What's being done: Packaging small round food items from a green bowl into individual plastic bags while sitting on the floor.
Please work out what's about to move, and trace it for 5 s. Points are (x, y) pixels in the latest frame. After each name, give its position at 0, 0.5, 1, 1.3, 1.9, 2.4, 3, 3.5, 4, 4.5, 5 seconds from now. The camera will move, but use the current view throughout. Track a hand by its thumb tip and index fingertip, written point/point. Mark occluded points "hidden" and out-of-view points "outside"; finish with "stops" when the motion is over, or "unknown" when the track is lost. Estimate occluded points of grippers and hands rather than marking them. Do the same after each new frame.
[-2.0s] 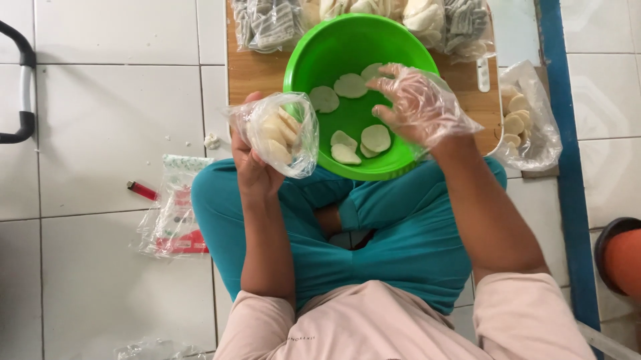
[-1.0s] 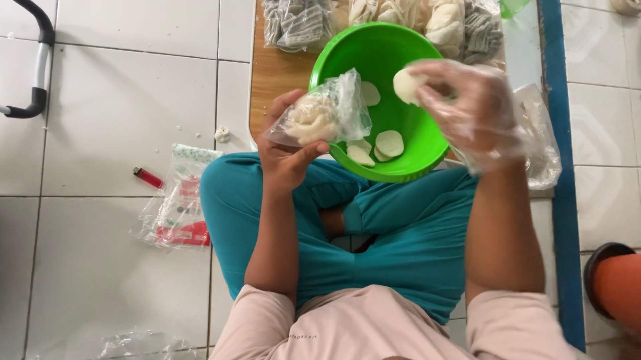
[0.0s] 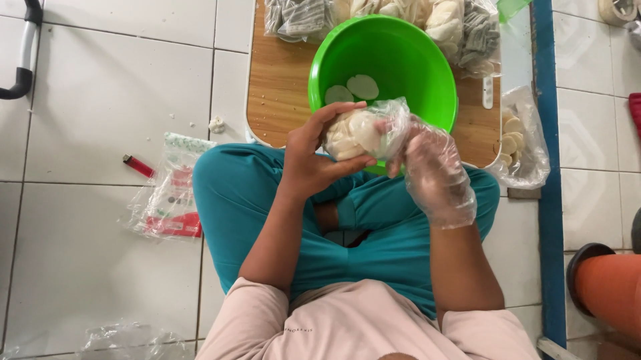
clear plastic bag of round slices: (361, 132) (362, 142) (360, 142) (365, 145) (383, 136) (381, 141) (315, 130) (291, 138) (298, 142) (286, 151) (301, 156)
round white food slice: (365, 130) (354, 144) (353, 132) (355, 137) hidden hidden hidden hidden hidden hidden hidden
left hand: (380, 161)/(356, 104) (382, 178)/(361, 109) (351, 162)/(358, 111) (359, 164)/(366, 110) (339, 139)/(364, 119) (341, 146)/(364, 116) (289, 124)/(303, 98) (258, 123)/(286, 101) (269, 117)/(285, 99) (262, 119)/(273, 117) (277, 128)/(284, 124)
right hand: (410, 136)/(388, 155) (370, 164)/(377, 156) (368, 169)/(388, 169) (360, 168)/(374, 157) (397, 162)/(431, 113) (383, 176)/(415, 130) (413, 134)/(417, 108) (384, 132)/(377, 107) (383, 141)/(381, 117) (389, 145)/(384, 118) (383, 143)/(390, 118)

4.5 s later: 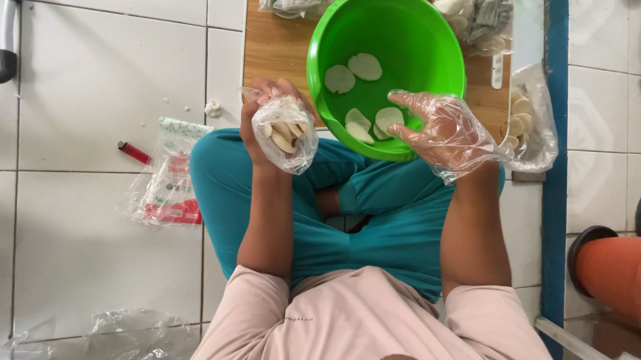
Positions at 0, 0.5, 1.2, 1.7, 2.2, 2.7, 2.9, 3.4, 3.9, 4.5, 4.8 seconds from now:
clear plastic bag of round slices: (283, 131) (299, 136) (294, 92) (304, 86) (324, 118) (356, 131) (361, 135) (358, 147) (362, 148) (374, 140) (383, 139)
round white food slice: (390, 119) (390, 119) (383, 120) (400, 98) (421, 98) (409, 135) (401, 135) (390, 156) (385, 151) (392, 139) (405, 138)
left hand: (257, 96)/(269, 94) (273, 105)/(281, 101) (250, 109)/(278, 72) (291, 112)/(278, 66) (303, 137)/(307, 86) (360, 160)/(356, 93) (370, 166)/(368, 94) (365, 176)/(362, 119) (376, 181)/(380, 122) (397, 166)/(385, 110) (383, 170)/(385, 109)
right hand: (393, 125)/(388, 96) (387, 123)/(394, 96) (378, 117)/(390, 99) (405, 95)/(397, 77) (421, 110)/(428, 111) (407, 147)/(427, 138) (399, 146)/(417, 140) (392, 166)/(407, 156) (404, 163)/(403, 143) (386, 178)/(415, 127) (405, 154)/(426, 126)

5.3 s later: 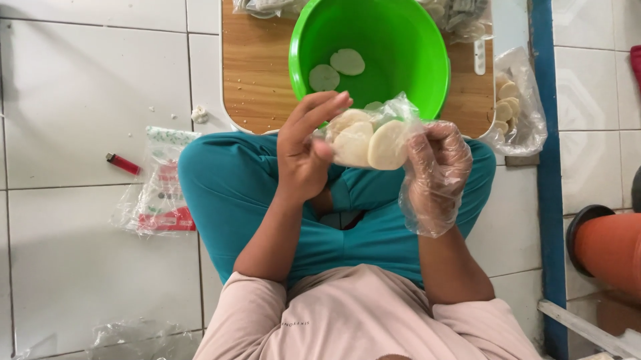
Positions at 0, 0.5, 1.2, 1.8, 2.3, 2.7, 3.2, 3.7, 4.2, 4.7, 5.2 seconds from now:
clear plastic bag of round slices: (369, 136) (356, 133) (352, 145) (365, 136) (370, 142) (363, 142) (340, 145) (344, 156) (328, 138) (282, 113) (301, 101)
round white food slice: (389, 145) (376, 137) (364, 148) (376, 137) (377, 142) (357, 137) (322, 130) (324, 134) hidden hidden hidden
left hand: (328, 152)/(351, 99) (376, 171)/(342, 97) (375, 188)/(351, 98) (384, 174)/(338, 94) (389, 175)/(351, 89) (388, 169)/(360, 101) (311, 141)/(331, 95) (302, 120)/(334, 107) (278, 138)/(326, 89) (258, 111)/(284, 67) (274, 125)/(283, 71)
right hand: (416, 138)/(415, 135) (384, 164)/(403, 144) (369, 173)/(388, 162) (396, 159)/(410, 150) (391, 161)/(410, 175) (376, 168)/(393, 174) (388, 154)/(403, 122) (370, 138)/(376, 118) (364, 127)/(360, 120) (352, 101)/(353, 66) (343, 111)/(327, 83)

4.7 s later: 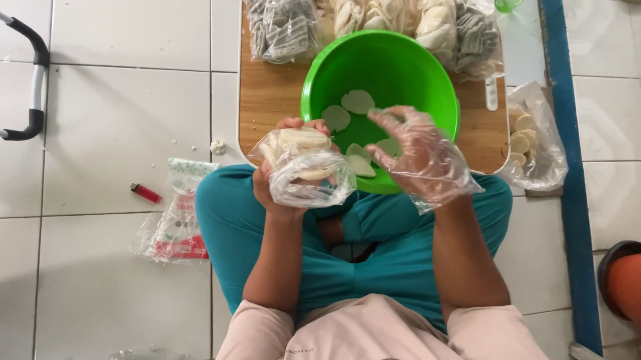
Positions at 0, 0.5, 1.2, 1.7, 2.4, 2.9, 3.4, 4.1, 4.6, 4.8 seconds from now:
clear plastic bag of round slices: (303, 167) (321, 156) (327, 142) (334, 136) (363, 159) (358, 154) (353, 152) (351, 154) (354, 160) (354, 161)
round white food slice: (361, 166) hidden hidden (385, 135) (401, 158) (384, 156) (374, 152) (368, 159) (362, 168) (361, 168)
left hand: (282, 167)/(307, 125) (296, 180)/(305, 127) (352, 185)/(286, 135) (339, 191)/(306, 130) (378, 203)/(341, 130) (382, 189)/(350, 128) (372, 178)/(336, 122) (359, 179)/(331, 124) (363, 186)/(338, 125) (362, 184)/(338, 127)
right hand: (369, 152)/(371, 118) (360, 154)/(346, 128) (365, 142)/(363, 124) (394, 138)/(395, 123) (419, 154)/(428, 146) (408, 156)/(414, 146) (392, 165)/(401, 139) (394, 170)/(401, 157) (393, 179)/(393, 167) (392, 179)/(390, 167)

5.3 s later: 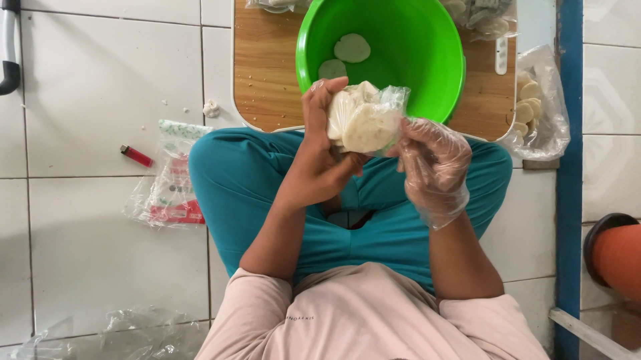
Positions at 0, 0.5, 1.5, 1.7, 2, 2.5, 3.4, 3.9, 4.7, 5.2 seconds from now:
clear plastic bag of round slices: (364, 118) (354, 114) (309, 120) (314, 112) (315, 114) (338, 134) (406, 131) (407, 121) (400, 108) (386, 105)
round white food slice: (369, 128) (345, 123) hidden hidden hidden hidden hidden hidden hidden hidden
round white food slice: hidden hidden (359, 109) (362, 103) (365, 96) (445, 130) (431, 136) (421, 129) (398, 117) (383, 119)
left hand: (373, 149)/(344, 76) (333, 135)/(327, 68) (287, 148)/(265, 42) (295, 149)/(271, 39) (312, 158)/(270, 64) (320, 132)/(290, 112) (373, 166)/(368, 117) (401, 162)/(375, 81) (395, 157)/(369, 91) (373, 154)/(357, 102)
right hand: (403, 137)/(396, 128) (416, 152)/(422, 115) (378, 118)/(383, 89) (372, 122)/(370, 89) (369, 102)/(379, 100) (449, 148)/(458, 93) (459, 150)/(466, 127) (469, 151)/(460, 120) (420, 139)/(436, 134) (396, 138)/(414, 140)

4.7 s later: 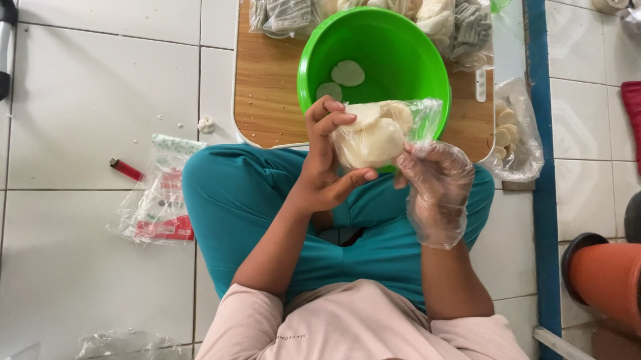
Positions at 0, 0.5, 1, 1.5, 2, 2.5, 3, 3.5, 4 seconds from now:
clear plastic bag of round slices: (382, 133) (370, 129) (363, 143) (352, 152) (392, 154) (388, 163) (395, 189) (394, 183) (395, 179)
round white food slice: (381, 140) (368, 142) (350, 160) (334, 161) (378, 166) (380, 175) (381, 212) (376, 198) (380, 196)
left hand: (380, 174)/(355, 117) (360, 172)/(345, 126) (359, 187)/(317, 95) (340, 188)/(332, 105) (390, 192)/(376, 124) (390, 204)/(376, 141) (386, 241)/(380, 175) (379, 223)/(377, 156) (380, 206)/(376, 117)
right hand: (400, 160)/(414, 156) (380, 159)/(395, 160) (369, 182)/(386, 176) (401, 195)/(417, 173) (404, 165)/(427, 139) (409, 180)/(415, 164) (430, 181)/(440, 178) (435, 185)/(453, 199) (423, 188)/(457, 219)

